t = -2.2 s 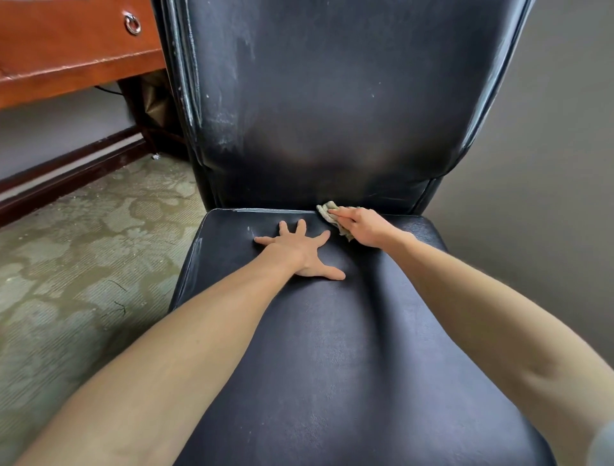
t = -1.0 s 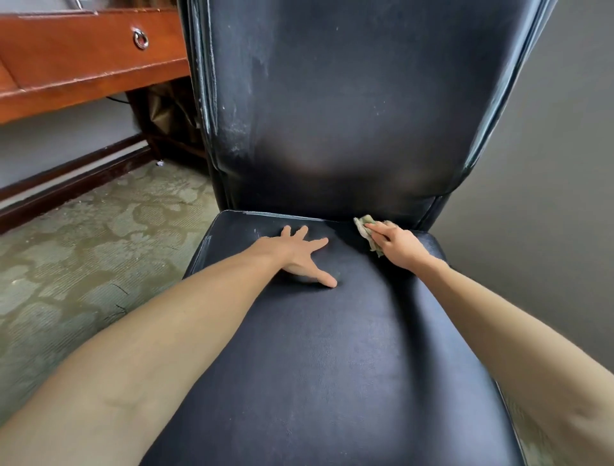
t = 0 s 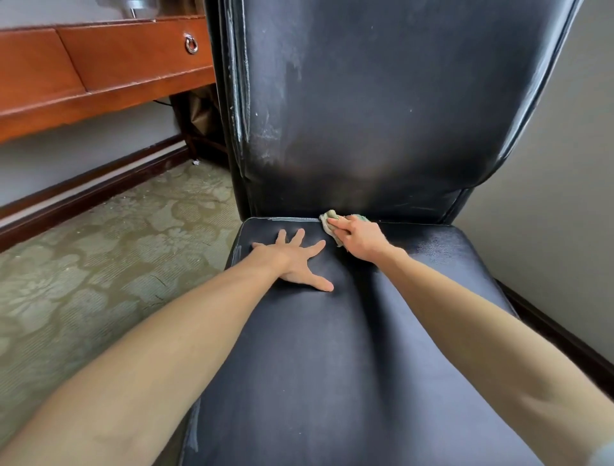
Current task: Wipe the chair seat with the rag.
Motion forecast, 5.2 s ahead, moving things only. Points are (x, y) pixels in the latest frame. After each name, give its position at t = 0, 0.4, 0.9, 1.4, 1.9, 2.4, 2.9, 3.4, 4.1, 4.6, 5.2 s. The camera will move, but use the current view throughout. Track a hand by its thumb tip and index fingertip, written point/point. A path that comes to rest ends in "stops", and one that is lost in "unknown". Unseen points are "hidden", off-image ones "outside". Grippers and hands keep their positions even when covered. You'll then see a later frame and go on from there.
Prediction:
green cleaning rag: (335, 226) (390, 228) (348, 227) (340, 227) (369, 228) (320, 225) (310, 225) (333, 229) (281, 221) (322, 225) (309, 225)
left hand: (333, 288)/(323, 241) (334, 290)/(318, 242) (332, 293)/(318, 242) (333, 292)/(319, 241) (334, 290)/(322, 240) (332, 289)/(321, 238) (323, 283)/(313, 237) (325, 283)/(315, 236) (306, 281)/(301, 238) stops
right hand: (335, 227)/(327, 220) (391, 231)/(384, 223) (349, 230)/(342, 222) (347, 229)/(333, 222) (372, 230)/(361, 224) (331, 226)/(316, 219) (316, 224)/(302, 220) (339, 236)/(329, 223) (288, 225)/(275, 214) (329, 230)/(317, 219) (313, 225)/(303, 217)

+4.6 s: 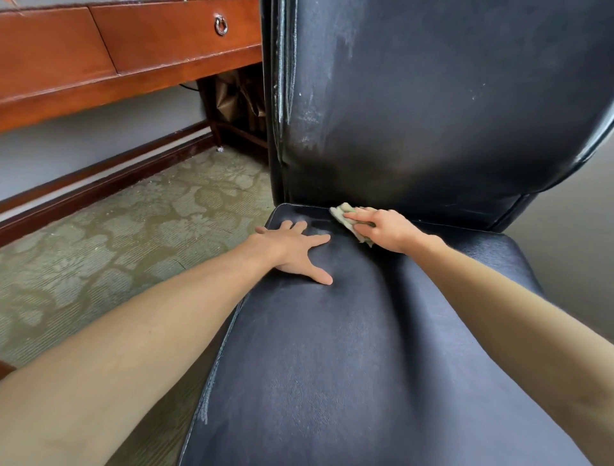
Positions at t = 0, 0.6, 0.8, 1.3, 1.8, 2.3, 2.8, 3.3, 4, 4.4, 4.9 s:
green cleaning rag: (348, 220) (335, 219) (313, 217) (334, 218) (334, 215) (299, 227) (296, 222) (281, 264) (295, 224) (295, 239) (288, 229)
left hand: (332, 280)/(329, 232) (331, 279)/(328, 232) (330, 279)/(324, 235) (327, 226)/(318, 221) (335, 224)/(337, 207) (301, 239)/(302, 220) (288, 224)/(295, 212) (280, 280)/(283, 256) (300, 243)/(299, 217) (302, 259)/(300, 236) (289, 237)/(294, 216)
right hand: (356, 225)/(344, 213) (339, 219)/(329, 210) (315, 216)/(304, 210) (350, 222)/(343, 204) (358, 235)/(364, 216) (324, 244)/(327, 226) (320, 245)/(331, 223) (311, 253)/(312, 231) (316, 251)/(317, 226) (316, 253)/(312, 229) (308, 265)/(302, 241)

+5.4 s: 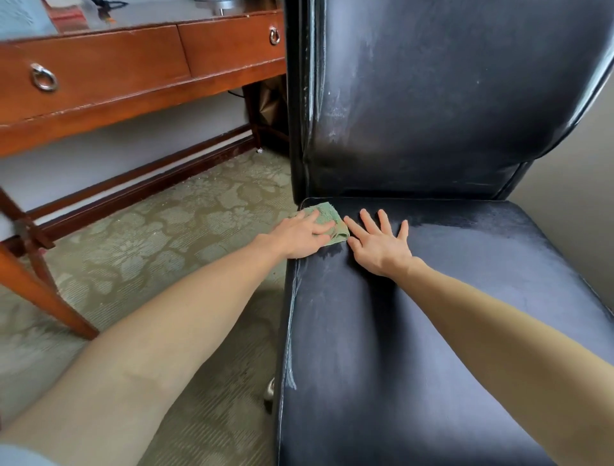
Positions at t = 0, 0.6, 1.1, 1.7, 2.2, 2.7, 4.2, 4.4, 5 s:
green cleaning rag: (327, 222) (317, 261) (320, 286) (320, 245) (318, 294) (323, 248) (318, 271) (313, 271) (296, 347)
left hand: (328, 232)/(333, 221) (320, 274)/(326, 257) (322, 297)/(329, 277) (322, 259)/(330, 241) (316, 309)/(329, 290) (320, 259)/(328, 242) (320, 285)/(322, 258) (312, 285)/(319, 262) (292, 362)/(305, 331)
right hand: (350, 234)/(347, 215) (340, 277)/(342, 248) (341, 277)/(340, 250) (339, 265)/(342, 239) (339, 267)/(342, 241) (340, 269)/(341, 242) (343, 297)/(340, 267) (341, 293)/(339, 263) (342, 301)/(339, 271)

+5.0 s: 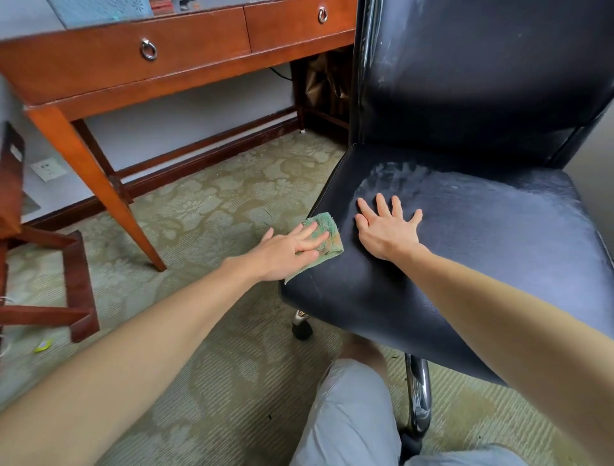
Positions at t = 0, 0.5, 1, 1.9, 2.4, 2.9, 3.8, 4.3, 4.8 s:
green cleaning rag: (320, 242) (347, 209) (335, 232) (321, 248) (332, 259) (356, 281) (337, 304) (335, 315) (334, 309)
left hand: (316, 250)/(328, 233) (344, 215)/(351, 202) (331, 243)/(340, 226) (336, 210)/(347, 197) (335, 221)/(345, 210) (349, 235)/(349, 222) (368, 245)/(372, 218) (370, 252)/(375, 221) (369, 254)/(374, 223)
right hand: (360, 215)/(360, 197) (367, 225)/(362, 206) (364, 224)/(361, 206) (322, 262)/(309, 243) (339, 272)/(319, 255) (369, 293)/(342, 275) (339, 330)/(326, 309) (337, 341)/(328, 326) (335, 332)/(326, 320)

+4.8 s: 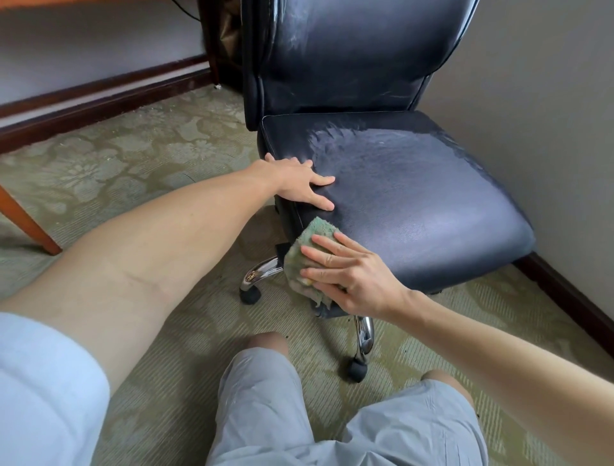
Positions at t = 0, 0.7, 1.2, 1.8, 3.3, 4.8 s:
green cleaning rag: (310, 259) (310, 258) (291, 206) (317, 164) (285, 115) (304, 115)
left hand: (334, 206)/(331, 177) (333, 191)/(331, 180) (310, 140)/(311, 137) (306, 143)/(303, 138) (302, 160)/(298, 135) (309, 159)/(297, 136)
right hand: (315, 280)/(303, 271) (312, 272)/(303, 265) (294, 216)/(286, 209) (317, 170)/(312, 160) (293, 118)/(278, 112) (308, 120)/(301, 111)

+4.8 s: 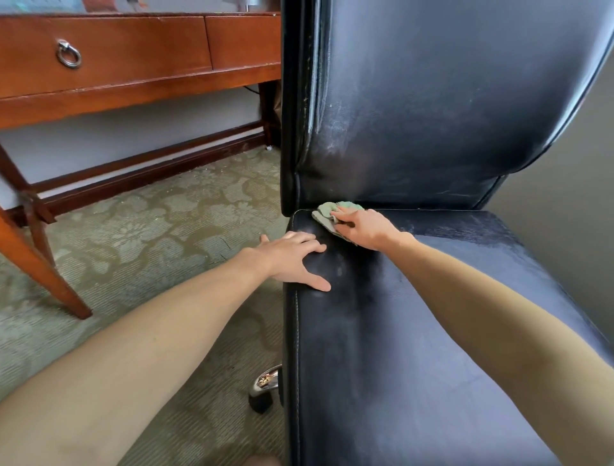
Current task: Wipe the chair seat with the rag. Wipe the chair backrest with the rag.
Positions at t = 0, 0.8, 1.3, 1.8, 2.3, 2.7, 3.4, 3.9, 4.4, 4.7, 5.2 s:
green cleaning rag: (334, 216) (428, 248) (446, 249) (449, 269) (611, 149) outside outside outside outside outside outside
left hand: (331, 283)/(322, 245) (359, 261)/(349, 226) (399, 281)/(387, 237) (405, 273)/(399, 230) (601, 126)/(569, 87) outside outside outside outside outside outside
right hand: (338, 224)/(331, 210) (421, 256)/(419, 250) (437, 254)/(439, 239) (453, 274)/(443, 269) outside/(610, 159) outside outside outside outside outside outside

